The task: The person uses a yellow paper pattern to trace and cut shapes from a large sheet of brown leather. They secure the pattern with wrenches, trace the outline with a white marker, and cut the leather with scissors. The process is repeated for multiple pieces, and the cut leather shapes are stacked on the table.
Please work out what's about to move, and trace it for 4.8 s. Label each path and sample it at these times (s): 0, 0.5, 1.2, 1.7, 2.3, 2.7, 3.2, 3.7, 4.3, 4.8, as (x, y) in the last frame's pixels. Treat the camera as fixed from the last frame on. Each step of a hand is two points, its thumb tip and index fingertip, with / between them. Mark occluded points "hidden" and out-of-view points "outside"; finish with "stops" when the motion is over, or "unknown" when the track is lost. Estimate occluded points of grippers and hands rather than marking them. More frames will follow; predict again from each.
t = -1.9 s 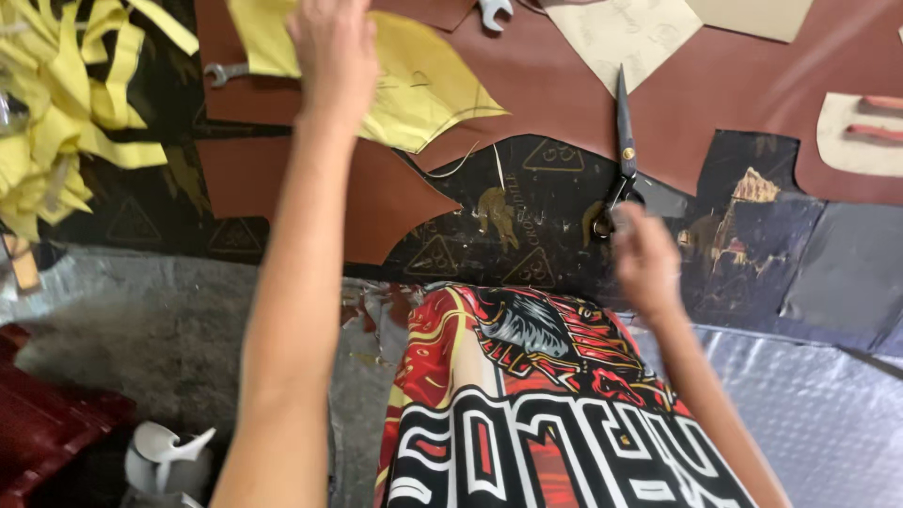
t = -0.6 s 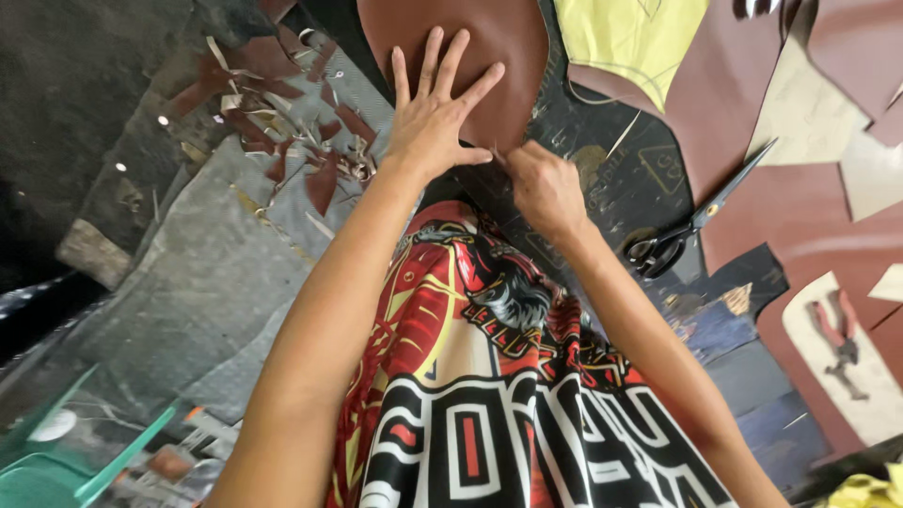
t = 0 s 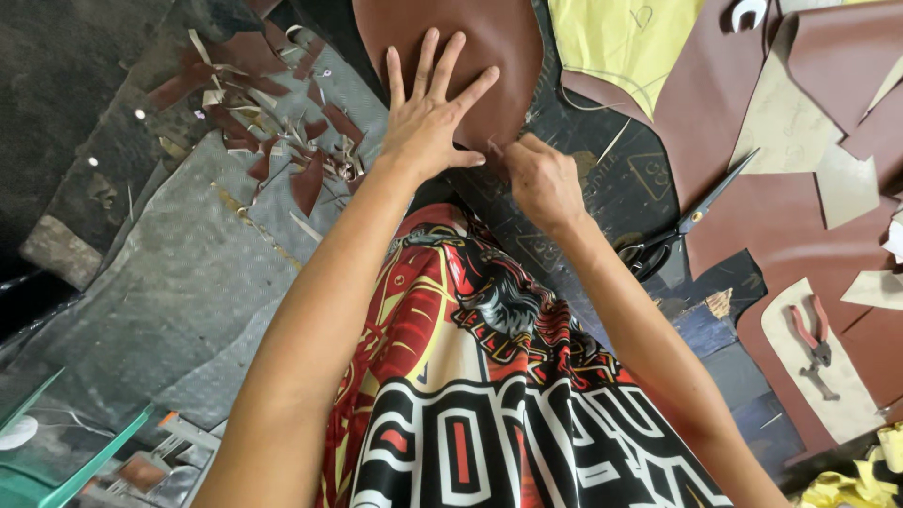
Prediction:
brown leather cutout with pointed tip: (451, 63) (448, 63) (453, 62) (454, 60) (447, 37) (428, 26) (427, 61) hidden hidden hidden
white marker: (495, 148) (515, 142) (521, 188) (487, 158) (562, 115) (572, 191) (573, 177) (548, 223) (523, 199) (512, 225)
left hand: (474, 166)/(496, 70) (475, 167)/(494, 73) (475, 175)/(480, 89) (474, 171)/(484, 76) (470, 169)/(476, 73) (435, 119)/outside (395, 96)/(409, 77) outside unknown
right hand: (508, 162)/(503, 159) (527, 154)/(521, 149) (520, 191)/(519, 174) (494, 160)/(487, 147) (567, 129)/(570, 118) (571, 227)/(568, 193) (548, 195)/(545, 178) (528, 230)/(527, 216) (501, 211)/(502, 197) (497, 231)/(502, 214)

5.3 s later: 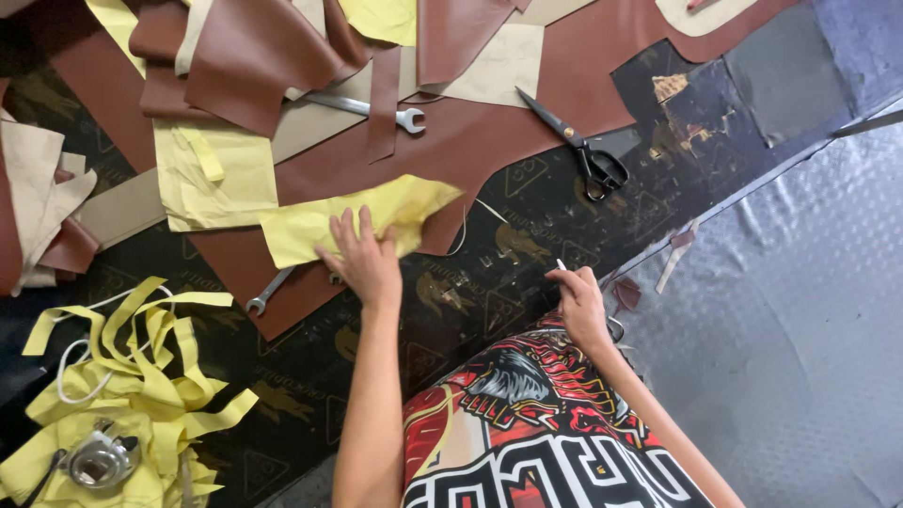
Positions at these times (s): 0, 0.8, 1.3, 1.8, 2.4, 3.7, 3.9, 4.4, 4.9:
yellow paper pattern: (360, 222) (376, 251) (311, 300) (208, 342) (123, 325) (133, 330) stops
white marker: (562, 267) hidden hidden (285, 218) hidden (536, 256) (563, 247) (553, 234) (546, 234)
silver tape measure: (100, 460) (100, 460) (100, 460) (100, 460) outside (108, 338) (125, 333) stops
wide brown leather cutout: (257, 59) (257, 59) (257, 59) (257, 59) (257, 59) outside outside (44, 67) (61, 21)
left hand: (396, 229)/(363, 211) (406, 288)/(350, 248) (416, 315)/(333, 266) (260, 303)/(234, 274) (73, 329)/outside outside outside outside (320, 44)/outside
right hand: (563, 286)/(552, 280) (467, 254)/(466, 243) (420, 272)/(419, 262) (304, 251)/(294, 234) (197, 252)/(215, 244) (531, 268)/(520, 253) (551, 261)/(542, 244) (542, 247)/(531, 234) (522, 246)/(532, 239)

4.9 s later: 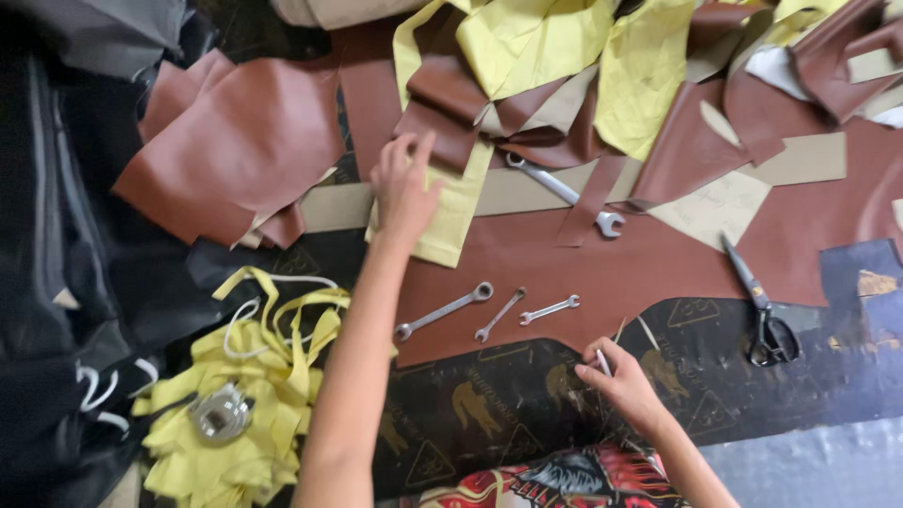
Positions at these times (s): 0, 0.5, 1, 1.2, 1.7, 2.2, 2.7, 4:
white marker: (602, 363) (618, 372) (616, 396) (615, 406) (658, 352) (728, 319) (788, 301) hidden
long brown leather cutout: (437, 138) (428, 158) (577, 372) (573, 381) (588, 372) (697, 356) (778, 174) (778, 174)
tapered brown leather piece: (449, 90) (449, 90) (449, 90) (449, 90) (449, 90) (449, 90) (477, 86) (716, 383)
left hand: (430, 185)/(421, 138) (405, 149)/(396, 131) (527, 378)/(521, 341) (522, 385)/(497, 347) (481, 388)/(451, 362) (541, 348)/(530, 331) (437, 117)/(432, 83) (624, 371)/(600, 383)
right hand: (580, 371)/(587, 366) (597, 376)/(595, 367) (569, 390)/(551, 357) (601, 422)/(582, 404) (648, 367)/(645, 359) (721, 331)/(715, 329) (771, 291)/(773, 279) (634, 358)/(592, 332)

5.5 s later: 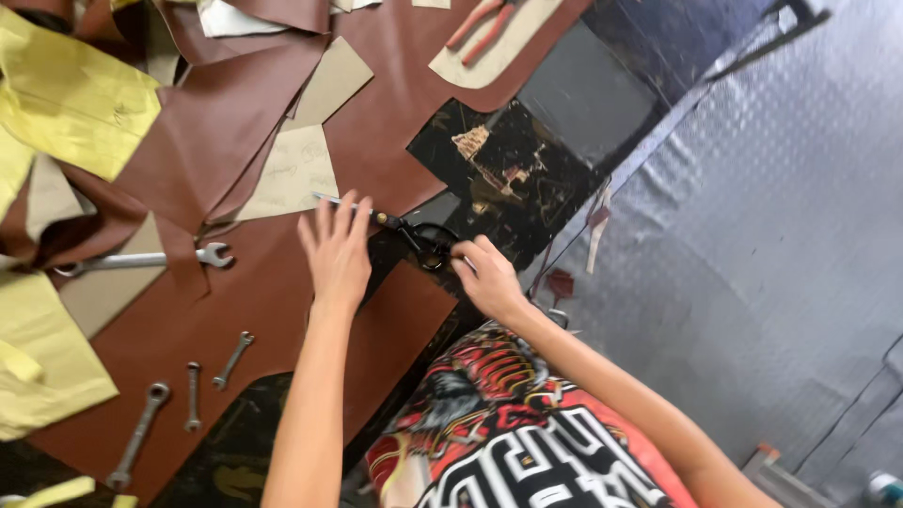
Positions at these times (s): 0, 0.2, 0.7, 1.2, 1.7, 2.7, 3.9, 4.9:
black-handled scissors: (392, 224) (353, 237) (232, 208) (182, 273) stops
white marker: (467, 262) (473, 268) (487, 282) (548, 88) hidden hidden outside hidden
red-handled pliers: (484, 24) (484, 24) (484, 24) (437, 51) (321, 44) (304, 116) stops
dark open-end wrench: hidden outside outside outside (488, 61) outside stops
long beige pattern strip: (491, 35) (491, 35) (491, 35) (491, 35) (491, 35) outside outside outside
left hand: (358, 244)/(363, 210) (344, 233)/(348, 214) (222, 228)/(204, 209) (416, 147)/(405, 108) (325, 88)/(304, 64) (410, 163)/(371, 144) (405, 173)/(381, 151) (464, 153)/(436, 123)
right hand: (460, 269)/(459, 259) (463, 307)/(462, 297) (480, 284)/(480, 273) (540, 128)/(533, 119) (493, 73)/(487, 64) outside outside (606, 5)/outside

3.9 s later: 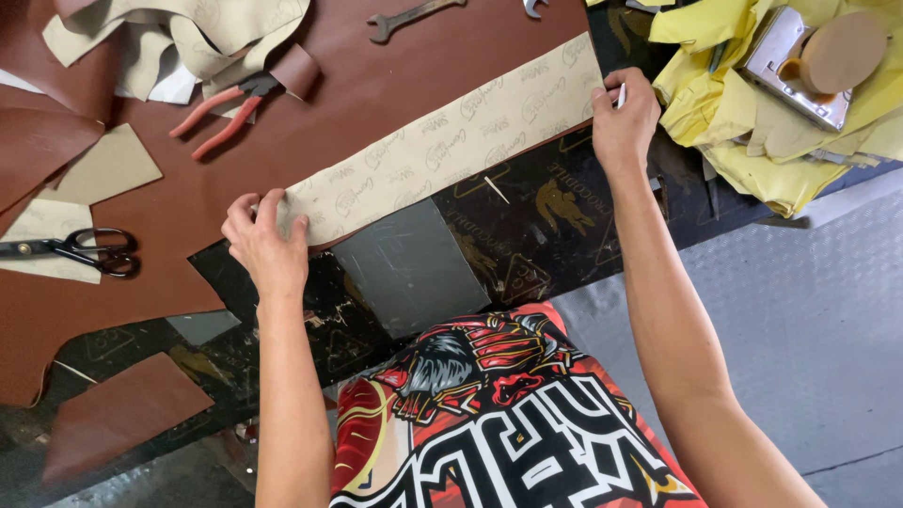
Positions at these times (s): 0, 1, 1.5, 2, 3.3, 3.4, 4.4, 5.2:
dark open-end wrench: (416, 16) (416, 16) (416, 16) (416, 16) (416, 16) (416, 16) (460, 110) (574, 102)
silver combination wrench: (535, 7) (535, 7) (535, 7) hidden (267, 240) (263, 247) (222, 317) (222, 317)
long beige pattern strip: (440, 145) (412, 153) (381, 155) (352, 177) (285, 229) (263, 243) (187, 325) (134, 400)
left hand: (304, 223)/(281, 197) (373, 218)/(350, 182) (306, 236)/(269, 210) (292, 248)/(248, 229) (290, 267)/(243, 245) (289, 265)/(241, 243) (294, 274)/(243, 256) (258, 306)/(227, 299)
right hand: (598, 94)/(609, 88) (552, 119)/(569, 82) (560, 111)/(577, 78) (560, 110)/(572, 74) (344, 217)/(328, 210) (339, 221)/(322, 214) (458, 124)/(451, 110) (428, 258)/(425, 248)

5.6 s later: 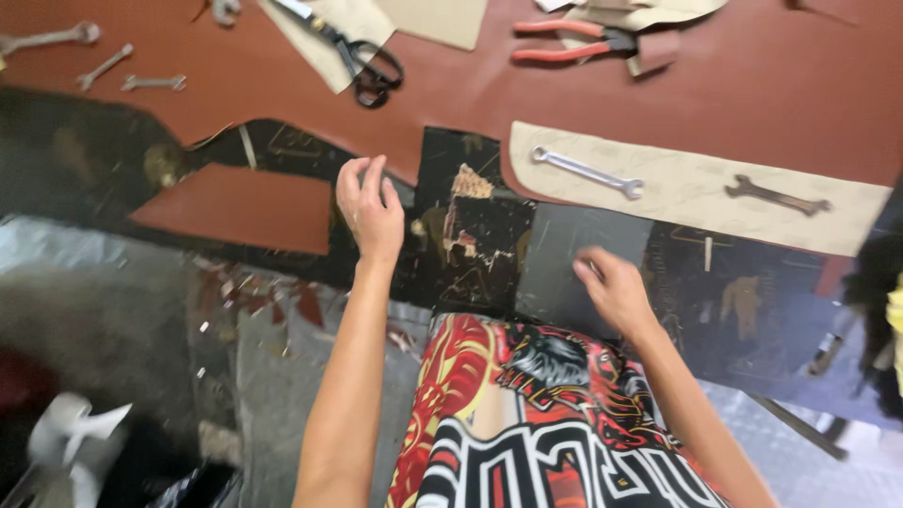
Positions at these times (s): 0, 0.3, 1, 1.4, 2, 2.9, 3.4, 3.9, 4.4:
black-handled scissors: (336, 40) (336, 40) (336, 40) (336, 40) (336, 40) (336, 125) (508, 185) (885, 236) (776, 222)
red-handled pliers: (578, 41) (578, 41) (650, 139) (706, 230) (714, 228) (730, 246) stops
long beige pattern strip: (691, 188) (691, 188) (726, 224) (735, 220) (703, 227) (681, 214) (640, 247) (650, 224) (663, 231)
left hand: (388, 183)/(382, 160) (514, 200)/(519, 173) (537, 211)/(542, 188) (528, 207)/(524, 187) (526, 217)/(513, 190) (541, 236)/(519, 217) (531, 240)/(512, 218) (531, 219)/(519, 199) (546, 227)/(535, 204)
right hand: (580, 267)/(582, 257) (620, 132)/(637, 89) (669, 162)/(686, 131) (708, 249)/(726, 230) (727, 249)/(740, 225) (389, 166)/(375, 139) (582, 201)/(558, 183) outside (873, 247)/(829, 221)

